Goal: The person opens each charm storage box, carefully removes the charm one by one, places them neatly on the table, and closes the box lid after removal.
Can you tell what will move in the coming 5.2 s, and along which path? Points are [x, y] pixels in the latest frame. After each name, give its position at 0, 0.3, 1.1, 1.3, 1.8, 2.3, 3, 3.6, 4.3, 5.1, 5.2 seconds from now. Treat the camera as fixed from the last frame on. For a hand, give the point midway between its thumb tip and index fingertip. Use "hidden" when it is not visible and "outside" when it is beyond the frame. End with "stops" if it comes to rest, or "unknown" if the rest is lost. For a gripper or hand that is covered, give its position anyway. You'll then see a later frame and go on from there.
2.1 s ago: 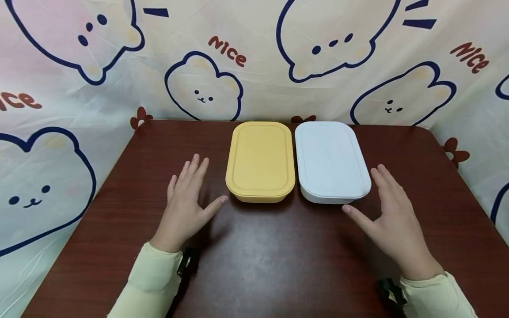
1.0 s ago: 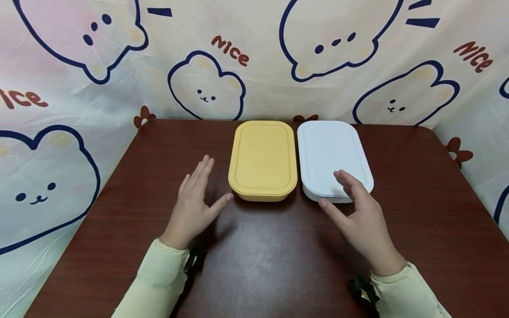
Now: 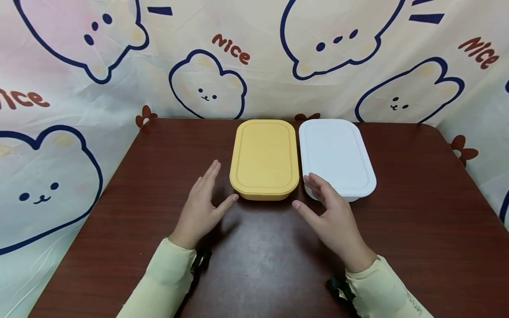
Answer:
yellow box lid: [265, 156] [265, 156] [265, 156] [265, 156] [265, 156] [264, 154] [263, 153] [261, 148] [259, 145] [246, 140] [242, 140]
right hand: [297, 190] [290, 189] [285, 190] [285, 191] [284, 189] [290, 185] [276, 188] [254, 186] [246, 182] [235, 190] [233, 191]

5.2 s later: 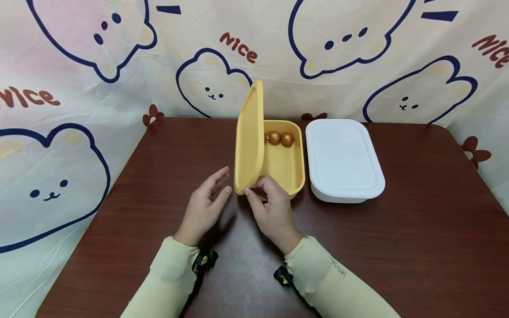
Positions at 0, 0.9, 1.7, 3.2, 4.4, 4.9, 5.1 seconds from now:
yellow box lid: [250, 139] [217, 145] [210, 154] [211, 161] [210, 163] stops
left hand: [225, 177] [198, 167] [183, 164] [171, 166] [172, 170] [177, 177] [177, 179]
right hand: [241, 190] [214, 199] [208, 202] [264, 180] [298, 178] [306, 181] [308, 183]

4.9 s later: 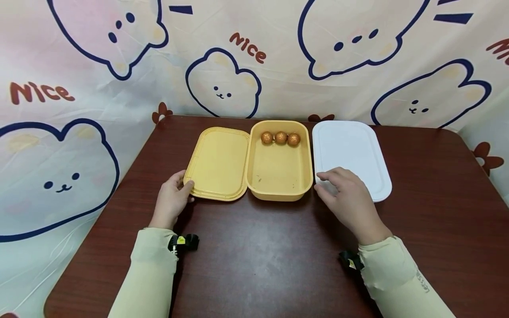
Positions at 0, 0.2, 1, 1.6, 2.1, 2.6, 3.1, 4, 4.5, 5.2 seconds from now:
left hand: [184, 174] [185, 176] [182, 179] [180, 178] [182, 164] [228, 150] [282, 155] [316, 177] [315, 175] [318, 180]
right hand: [312, 181] [314, 184] [317, 187] [317, 187] [316, 188] [316, 188] [316, 187] [318, 188] [322, 182] [330, 175]

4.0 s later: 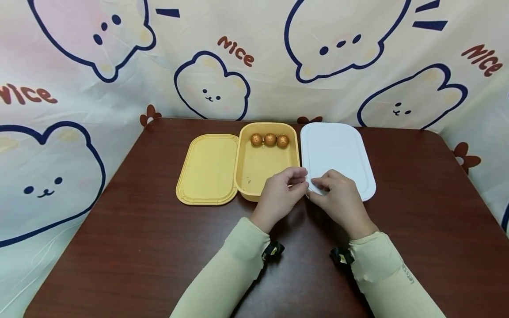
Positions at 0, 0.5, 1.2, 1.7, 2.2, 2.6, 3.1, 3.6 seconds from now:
white box lid: [337, 161] [337, 159] [340, 153] [342, 152] [343, 150] [346, 147] [348, 142] [361, 132]
right hand: [305, 188] [309, 183] [316, 176] [318, 174] [322, 173] [330, 167] [338, 162] [363, 152]

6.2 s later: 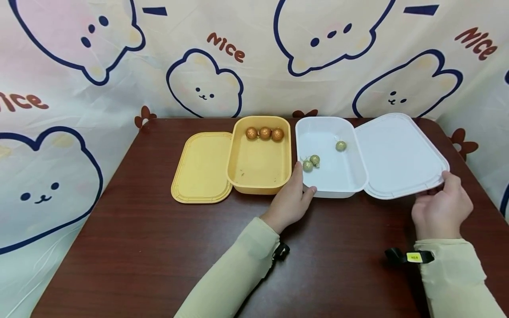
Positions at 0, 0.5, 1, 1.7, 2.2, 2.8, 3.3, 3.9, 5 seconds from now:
white box lid: hidden [400, 160] [397, 165] [394, 170] stops
copper ball charm: [251, 133] [251, 133] [251, 133] [251, 133] [251, 133] [251, 133] [251, 133] [251, 133] [251, 152]
copper ball charm: [265, 133] [265, 133] [265, 133] [265, 133] [265, 133] [265, 133] [265, 133] [265, 133] [267, 159]
copper ball charm: [277, 134] [277, 134] [277, 134] [277, 134] [277, 134] [277, 134] [277, 134] [277, 134] [275, 170]

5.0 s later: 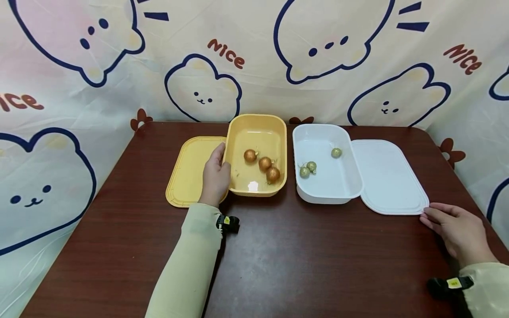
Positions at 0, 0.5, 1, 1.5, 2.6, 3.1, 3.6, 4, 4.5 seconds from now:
copper ball charm: [250, 156] [245, 186] [236, 185] stops
copper ball charm: [265, 163] [269, 178] [268, 178] [268, 178] [268, 178] hidden hidden hidden hidden
copper ball charm: [273, 175] [263, 187] [262, 187] [262, 187] [262, 187] [262, 187] hidden hidden hidden
right hand: [420, 206] [423, 200] [377, 181] [320, 174] [263, 169] [244, 170] [235, 176] [231, 181] [231, 183]

